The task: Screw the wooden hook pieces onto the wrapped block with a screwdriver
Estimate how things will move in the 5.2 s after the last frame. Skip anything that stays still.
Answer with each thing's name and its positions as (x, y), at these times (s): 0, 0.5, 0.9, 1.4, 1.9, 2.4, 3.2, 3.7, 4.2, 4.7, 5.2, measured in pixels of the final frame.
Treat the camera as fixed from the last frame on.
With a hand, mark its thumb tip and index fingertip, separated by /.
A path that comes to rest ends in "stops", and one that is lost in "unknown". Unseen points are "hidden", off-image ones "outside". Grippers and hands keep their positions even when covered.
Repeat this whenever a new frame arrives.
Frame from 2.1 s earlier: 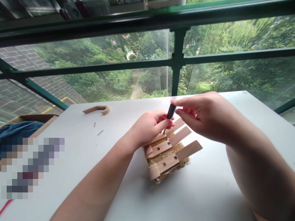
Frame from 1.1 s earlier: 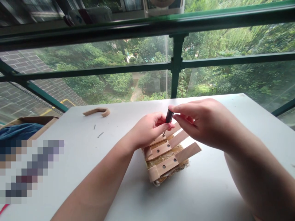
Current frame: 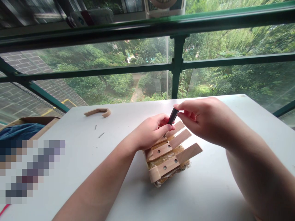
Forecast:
left hand: (174, 127)/(175, 126) (175, 127)/(171, 125) (173, 125)/(176, 126) (174, 125)/(175, 123) (172, 123)/(177, 126) (176, 130)/(168, 124) (176, 130)/(175, 129) (173, 124)/(174, 125) (171, 126)/(175, 128) (173, 127)/(175, 124) (171, 125)/(175, 124)
right hand: (184, 115)/(179, 117) (182, 116)/(175, 116) (183, 115)/(180, 116) (183, 116)/(180, 117) (184, 115)/(171, 110) (182, 120)/(171, 121) (172, 112)/(184, 121) (185, 115)/(177, 110) (180, 118)/(178, 118) (174, 109)/(185, 121) (186, 115)/(176, 114)

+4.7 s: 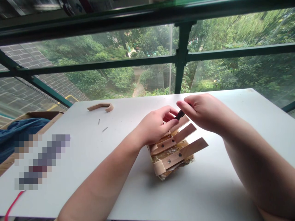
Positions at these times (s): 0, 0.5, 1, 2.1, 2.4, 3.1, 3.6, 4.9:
left hand: (178, 121)/(180, 118) (175, 119)/(179, 118) (178, 121)/(182, 121) (179, 122)/(180, 120) (179, 121)/(180, 121) (181, 122)/(178, 124) (180, 123)/(176, 121) (182, 123)/(180, 120)
right hand: (179, 103)/(190, 115) (192, 109)/(182, 107) (185, 110)/(184, 109) (174, 104)/(177, 118) (176, 108)/(177, 115) (184, 109)/(182, 110) (187, 111)/(183, 107) (176, 108)/(184, 116)

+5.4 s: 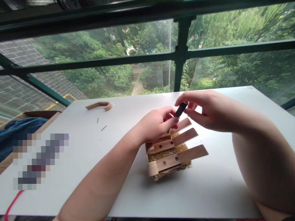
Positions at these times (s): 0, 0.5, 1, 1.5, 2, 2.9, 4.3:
black-handled screwdriver: (180, 111) (181, 114) (179, 115) (180, 110) (180, 115) (178, 111) (172, 111)
left hand: (179, 120)/(179, 121) (177, 118)/(180, 128) (181, 122)/(179, 122) (176, 121)/(179, 120) (176, 118)/(179, 128) (180, 120)/(179, 120) (179, 120)/(172, 119)
right hand: (186, 112)/(177, 109) (183, 110)/(189, 114) (177, 102)/(186, 116) (189, 107)/(180, 105) (184, 109)/(189, 112) (181, 109)/(179, 104) (178, 109)/(172, 106)

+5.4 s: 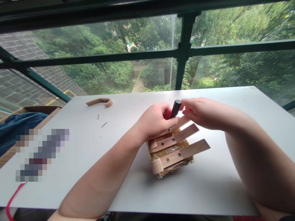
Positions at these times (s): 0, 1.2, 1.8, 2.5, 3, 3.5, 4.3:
left hand: (181, 120)/(172, 120) (183, 119)/(183, 122) (180, 120)/(177, 118) (183, 112)/(179, 122) (183, 111)/(176, 123) (182, 111)/(180, 122) (183, 118)/(180, 114)
right hand: (187, 109)/(184, 111) (188, 103)/(185, 103) (184, 102)/(188, 105) (183, 102)/(185, 106) (183, 104)/(181, 103) (183, 105)/(179, 102) (179, 105)/(186, 107)

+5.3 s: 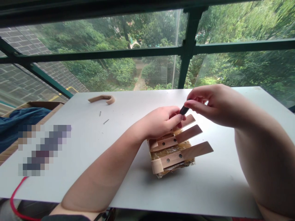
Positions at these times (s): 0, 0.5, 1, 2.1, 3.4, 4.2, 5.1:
black-handled screwdriver: (184, 110) (185, 113) (187, 111) (182, 114) (181, 113) (186, 113) (180, 117)
left hand: (185, 117)/(185, 123) (187, 120)/(184, 116) (183, 118)/(183, 119) (187, 120)/(184, 124) (183, 120)/(185, 123) (185, 123)/(181, 120) (180, 124)/(185, 125)
right hand: (186, 104)/(189, 108) (184, 100)/(197, 115) (189, 111)/(189, 106) (184, 108)/(196, 114) (182, 109)/(193, 114) (197, 111)/(186, 110) (180, 109)/(193, 122)

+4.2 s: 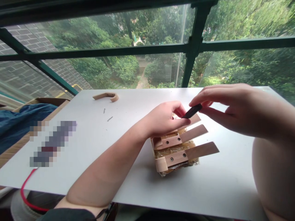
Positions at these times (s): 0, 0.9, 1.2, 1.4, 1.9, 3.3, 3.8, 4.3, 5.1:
black-handled screwdriver: (192, 112) (185, 116) (185, 114) (190, 110) (191, 111) (187, 111) stops
left hand: (190, 122)/(186, 118) (185, 123)/(190, 124) (192, 122)/(187, 116) (192, 123)/(187, 118) (188, 122)/(193, 118) (187, 120)/(189, 116) (188, 120)/(188, 116) (188, 122)/(187, 117) (186, 124)/(186, 119)
right hand: (204, 110)/(192, 108) (186, 108)/(199, 121) (185, 105)/(195, 118) (192, 113)/(188, 109) (198, 113)/(190, 111) (200, 112)/(183, 106) (199, 113)/(181, 109) (198, 112)/(185, 109) (192, 114)/(183, 108)

